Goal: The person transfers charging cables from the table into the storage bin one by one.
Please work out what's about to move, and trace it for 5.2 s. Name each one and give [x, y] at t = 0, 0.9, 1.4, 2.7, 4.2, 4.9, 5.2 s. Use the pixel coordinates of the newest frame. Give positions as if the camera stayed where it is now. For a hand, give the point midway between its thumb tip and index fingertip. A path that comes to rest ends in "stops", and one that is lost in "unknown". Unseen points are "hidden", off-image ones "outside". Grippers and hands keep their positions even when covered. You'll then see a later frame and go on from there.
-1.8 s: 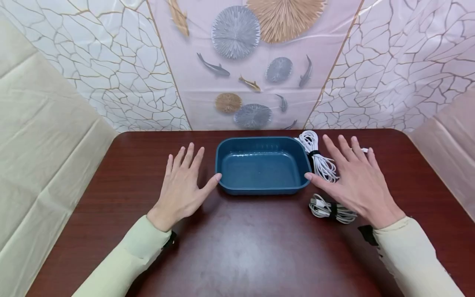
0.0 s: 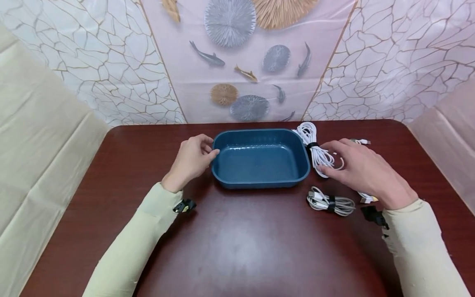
right hand: [324, 159] [321, 162] [317, 171] [320, 179] [323, 193] [324, 200] [325, 201]

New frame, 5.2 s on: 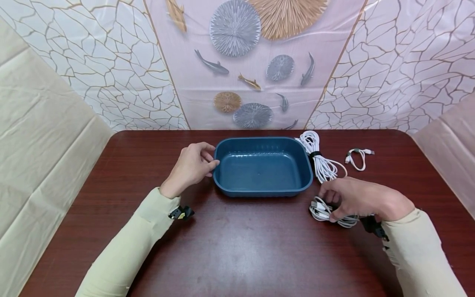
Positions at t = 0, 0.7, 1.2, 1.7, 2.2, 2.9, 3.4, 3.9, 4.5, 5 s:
white cable bundle with black strap: [333, 215] [333, 215] [333, 215] [333, 214] [333, 214] [332, 212] [333, 211] [332, 208] [331, 205] [331, 203]

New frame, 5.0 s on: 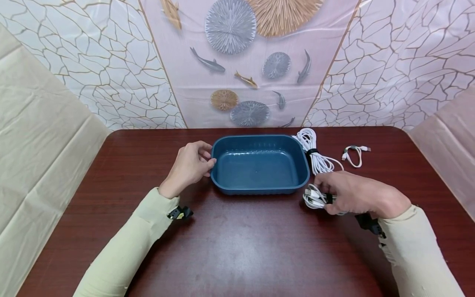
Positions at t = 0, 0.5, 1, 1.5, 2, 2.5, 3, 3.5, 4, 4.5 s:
white cable bundle with black strap: [327, 200] [328, 197] [328, 195] [328, 193] [327, 191] [326, 190] [324, 188] [321, 184] [320, 181] [321, 177]
right hand: [324, 201] [325, 200] [324, 197] [323, 195] [322, 193] [321, 191] [319, 188] [318, 185] [316, 182] [320, 179]

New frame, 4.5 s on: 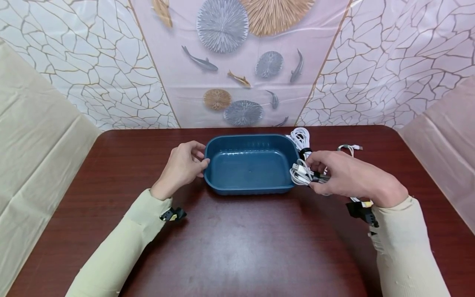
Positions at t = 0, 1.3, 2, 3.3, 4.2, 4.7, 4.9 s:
white cable bundle with black strap: [314, 177] [309, 170] [307, 166] [304, 162] [302, 161] stops
right hand: [313, 178] [306, 171] [306, 167] [302, 161] stops

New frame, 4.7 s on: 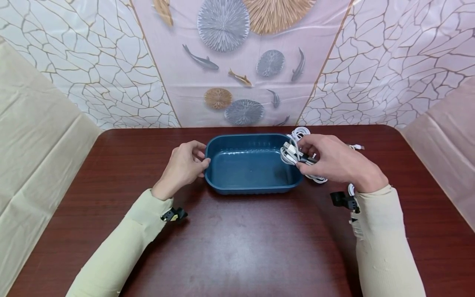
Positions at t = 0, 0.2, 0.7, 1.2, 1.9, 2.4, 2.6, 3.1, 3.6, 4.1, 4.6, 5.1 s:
white cable bundle with black strap: [303, 159] [302, 159] [301, 159] [299, 159] [299, 157] [298, 156] [298, 156] [297, 155] [296, 154] [295, 153] [293, 152] [291, 152]
right hand: [301, 159] [301, 159] [300, 159] [299, 158] [298, 157] [298, 155] [298, 154] [297, 154] [296, 152] stops

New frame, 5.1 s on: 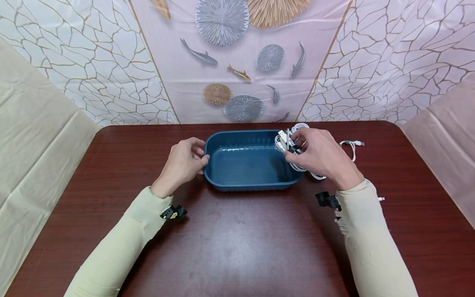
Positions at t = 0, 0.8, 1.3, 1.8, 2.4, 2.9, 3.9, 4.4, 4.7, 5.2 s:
white cable bundle with black strap: [291, 148] [290, 149] [288, 148] [286, 149] [285, 149] [284, 150] [281, 151] [279, 152] stops
right hand: [293, 147] [292, 146] [290, 146] [288, 147] [288, 147] [286, 148] [283, 150] [283, 152] [283, 157] [283, 157]

